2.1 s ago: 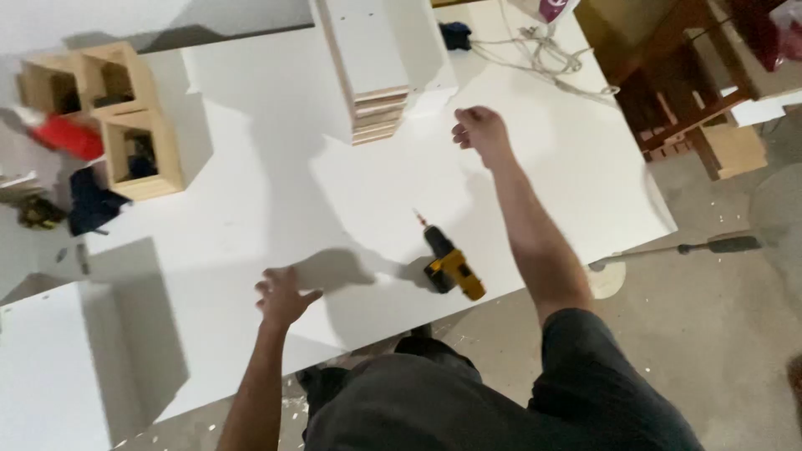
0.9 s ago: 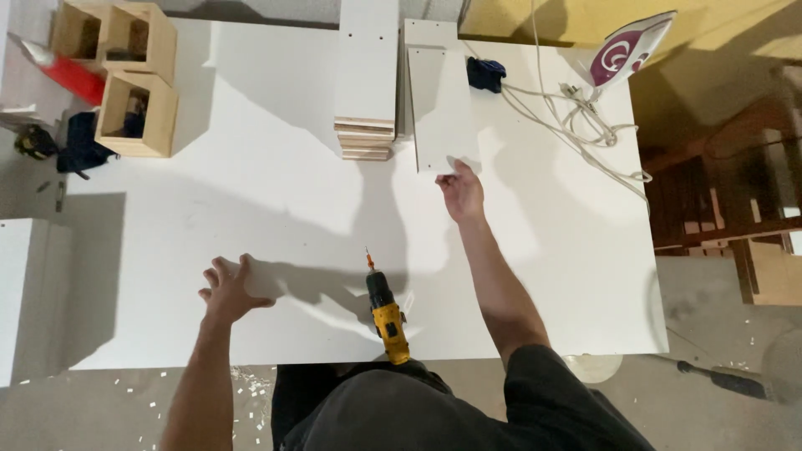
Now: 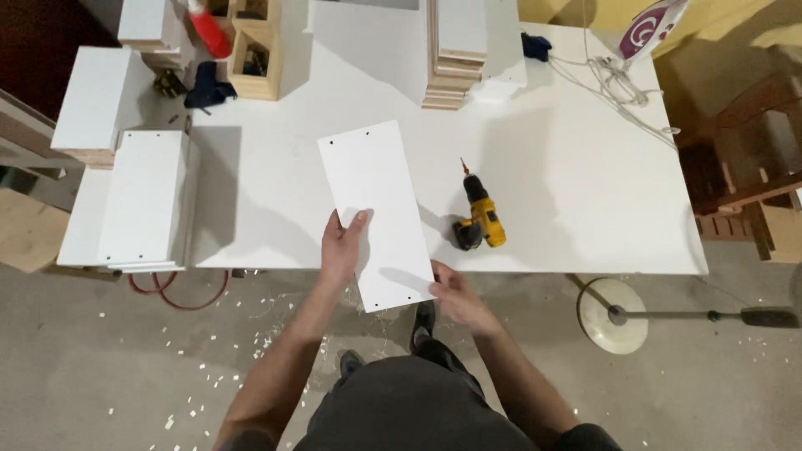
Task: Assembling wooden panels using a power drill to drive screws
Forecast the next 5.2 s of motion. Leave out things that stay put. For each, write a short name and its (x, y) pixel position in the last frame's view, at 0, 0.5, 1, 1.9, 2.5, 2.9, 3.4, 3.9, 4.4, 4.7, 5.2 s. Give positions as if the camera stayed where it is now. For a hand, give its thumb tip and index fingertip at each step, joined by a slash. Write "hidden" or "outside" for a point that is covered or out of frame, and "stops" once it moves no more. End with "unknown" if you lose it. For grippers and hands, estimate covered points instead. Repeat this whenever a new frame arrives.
white drilled wooden panel: (378, 219) (377, 263) (413, 226) (366, 262) (374, 229) (369, 248) (396, 245) (415, 240) (414, 243) (401, 250) (348, 255)
left hand: (362, 213)/(349, 207) (421, 255)/(422, 206) (395, 270)/(354, 217) (351, 244)/(377, 214) (359, 211)/(396, 192) (359, 222)/(402, 206) (384, 216)/(372, 196) (350, 230)/(368, 207) (353, 230)/(368, 209) (373, 216)/(358, 205) (374, 221)/(407, 230)
right hand: (423, 281)/(414, 261) (400, 291)/(403, 279) (428, 269)/(431, 258) (356, 442)/(317, 362) (410, 319)/(410, 311) (408, 331)/(404, 325) (453, 315)/(418, 275) (426, 286)/(427, 266) (426, 287)/(426, 266) (417, 289)/(418, 273) (417, 300)/(413, 311)

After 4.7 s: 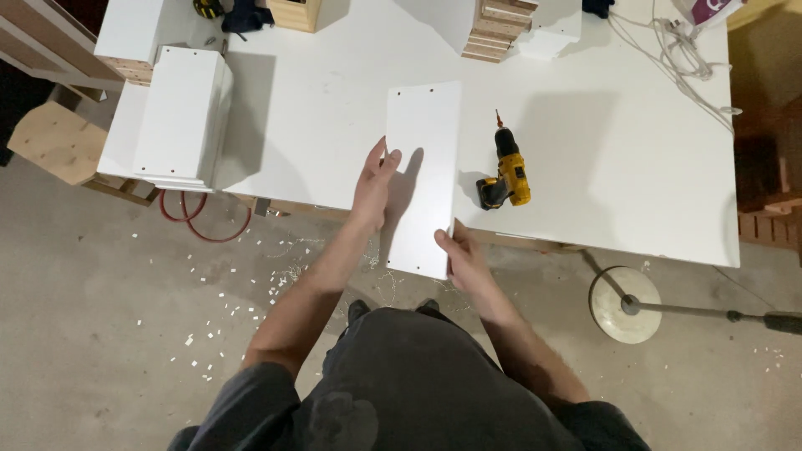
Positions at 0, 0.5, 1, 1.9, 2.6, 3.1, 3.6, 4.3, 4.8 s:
white drilled wooden panel: (421, 183) (368, 180) (362, 185) (331, 193) (367, 169) (383, 165) (415, 186) (406, 184) (403, 185)
left hand: (397, 150)/(383, 140) (398, 154)/(429, 168) (385, 161)/(421, 161) (355, 167)/(391, 171) (381, 135)/(427, 141) (395, 126)/(432, 122) (386, 177)/(377, 159) (401, 204)/(399, 162) (398, 209)/(416, 168)
right hand: (431, 228)/(434, 216) (430, 238)/(424, 249) (418, 241)/(411, 253) (384, 252)/(377, 262) (427, 226)/(421, 237) (419, 228)/(414, 231) (427, 234)/(429, 226) (422, 240)/(432, 252) (481, 168)/(487, 175)

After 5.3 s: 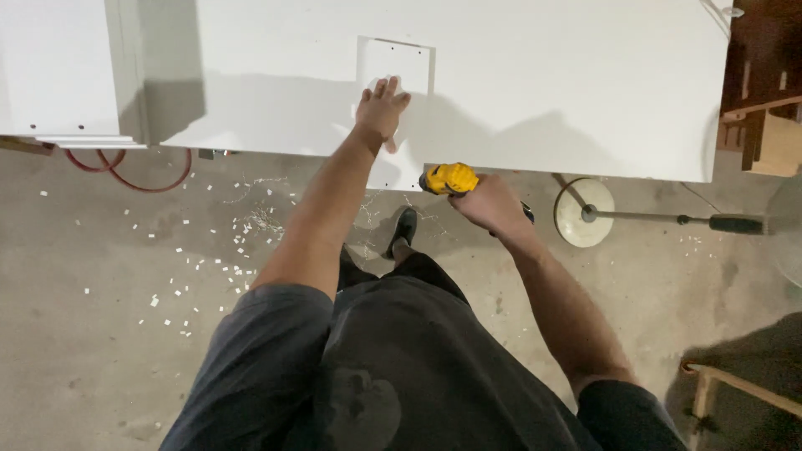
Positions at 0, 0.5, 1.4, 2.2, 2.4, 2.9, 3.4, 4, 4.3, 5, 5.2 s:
white drilled wooden panel: (395, 118) (391, 115) (392, 115) (393, 114) (393, 114) (392, 113) (391, 113) (392, 117) (396, 117) (391, 127) (402, 144)
yellow and black cordless drill: (454, 179) (438, 185) (426, 182) (429, 175) (405, 179) (394, 179) (392, 180) (441, 166) (507, 136) (513, 105) (519, 106)
left hand: (390, 152)/(407, 94) (386, 151)/(406, 93) (382, 150)/(404, 90) (383, 151)/(405, 93) (386, 152)/(404, 93) (386, 150)/(405, 91) (388, 151)/(405, 91) (386, 150)/(404, 93) (395, 153)/(398, 96) (376, 170)/(370, 171) (377, 192)/(373, 188)
right hand: (457, 196)/(470, 204) (440, 203)/(453, 209) (435, 201)/(445, 206) (432, 199)/(440, 188) (417, 198)/(426, 194) (407, 197)/(414, 202) (407, 196)/(414, 200) (439, 185)/(451, 173) (490, 147)/(496, 143) (488, 124)/(508, 111) (466, 164)/(464, 158)

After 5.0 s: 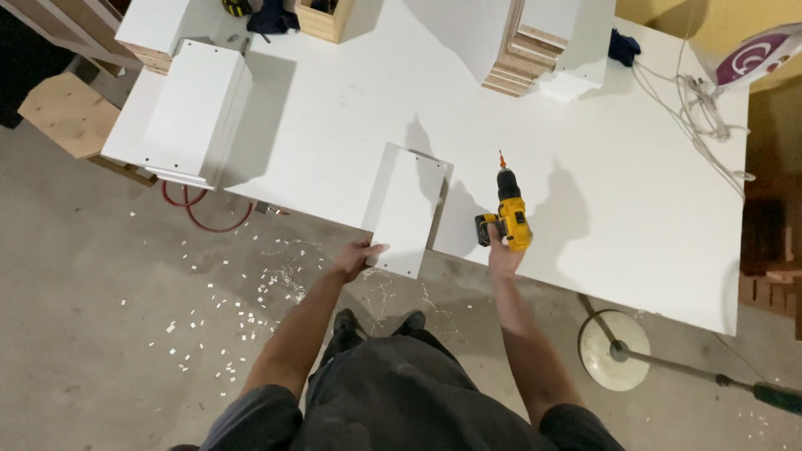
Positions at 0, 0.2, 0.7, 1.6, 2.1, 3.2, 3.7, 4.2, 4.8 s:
white drilled wooden panel: (407, 214) (404, 226) (397, 235) (384, 239) (414, 207) (414, 200) stops
yellow and black cordless drill: (509, 214) (511, 215) (511, 215) (511, 215) (511, 215) (447, 251) (423, 251) (418, 251) (415, 249)
left hand: (385, 246)/(382, 246) (374, 260)/(372, 257) (402, 289)/(376, 237) (375, 239)/(363, 227) (412, 207)/(411, 177) (408, 217)/(427, 190) (394, 230)/(423, 185) stops
right hand: (491, 228)/(511, 221) (463, 257)/(464, 252) (422, 223)/(428, 214) (426, 271)/(414, 260) (402, 256)/(400, 254) (433, 265)/(450, 268) (422, 269)/(432, 274) (415, 266)/(423, 272) (414, 267)/(421, 271)

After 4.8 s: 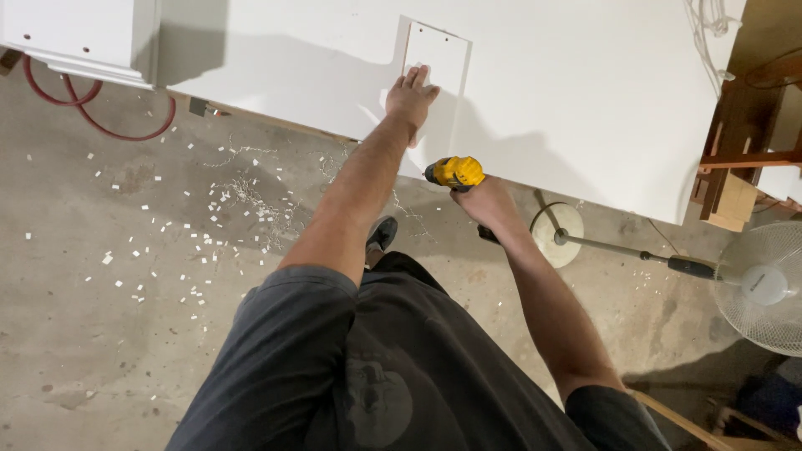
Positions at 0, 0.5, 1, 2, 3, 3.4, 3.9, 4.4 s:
white drilled wooden panel: (424, 105) (424, 103) (424, 102) (423, 106) (425, 104) (425, 103) (440, 107) (435, 109)
yellow and black cordless drill: (459, 173) (438, 164) (430, 165) (463, 170) (457, 174) (470, 171) (541, 134) (534, 130)
left hand: (404, 144)/(436, 86) (405, 145)/(436, 86) (406, 144)/(437, 84) (405, 145)/(437, 87) (405, 144)/(436, 87) (405, 142)/(437, 85) (402, 133)/(385, 134) (409, 153)/(388, 156)
right hand: (457, 193)/(463, 197) (431, 187)/(449, 184) (427, 187)/(436, 186) (454, 192)/(474, 186) (452, 192)/(459, 194) (462, 197)/(474, 182) (520, 135)/(529, 130) (527, 162)/(541, 158)

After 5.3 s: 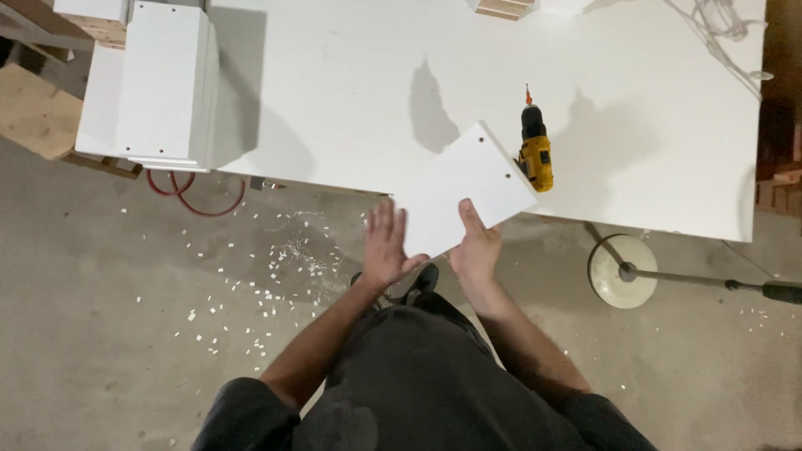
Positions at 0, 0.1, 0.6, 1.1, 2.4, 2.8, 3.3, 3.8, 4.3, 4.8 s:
white drilled wooden panel: (461, 197) (470, 191) (358, 209) (181, 121) (160, 84) stops
white drilled wooden panel: outside outside outside outside outside outside outside outside outside (590, 91)
left hand: (429, 260)/(405, 206) (387, 241)/(364, 219) (301, 252)/(319, 247) (166, 189)/(168, 190) (230, 165)/(246, 181) (354, 218)/(392, 232) (420, 180)/(406, 176) (428, 171)/(413, 161) (427, 163)/(412, 160) (451, 125)/(437, 111)
right hand: (462, 203)/(465, 198) (495, 199)/(492, 201) (391, 181)/(382, 190) (426, 113)/(463, 101) (339, 202)/(331, 232) (356, 281)/(355, 237) (604, 135)/(597, 145) outside (605, 12)/(598, 21) (569, 163)/(574, 148)

